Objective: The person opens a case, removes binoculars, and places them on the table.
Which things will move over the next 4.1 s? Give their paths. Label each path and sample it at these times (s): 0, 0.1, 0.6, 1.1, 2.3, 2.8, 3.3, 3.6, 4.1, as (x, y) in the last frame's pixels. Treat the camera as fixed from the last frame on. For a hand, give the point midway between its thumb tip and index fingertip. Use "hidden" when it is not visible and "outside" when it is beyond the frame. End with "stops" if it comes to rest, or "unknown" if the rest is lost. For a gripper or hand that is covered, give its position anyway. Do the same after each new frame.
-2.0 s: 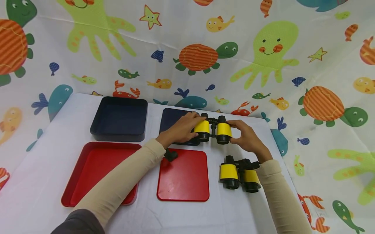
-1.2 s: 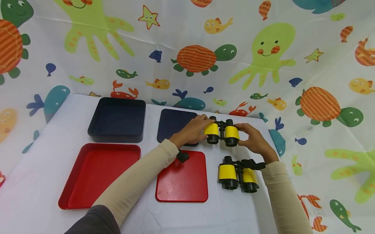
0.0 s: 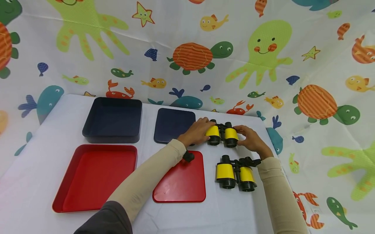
left hand: (211, 131) (210, 131) (208, 131) (193, 126) (174, 118) (173, 118) (175, 120) (175, 121) unknown
right hand: (232, 135) (232, 135) (232, 134) (225, 126) (188, 119) (186, 118) (189, 118) (190, 117) unknown

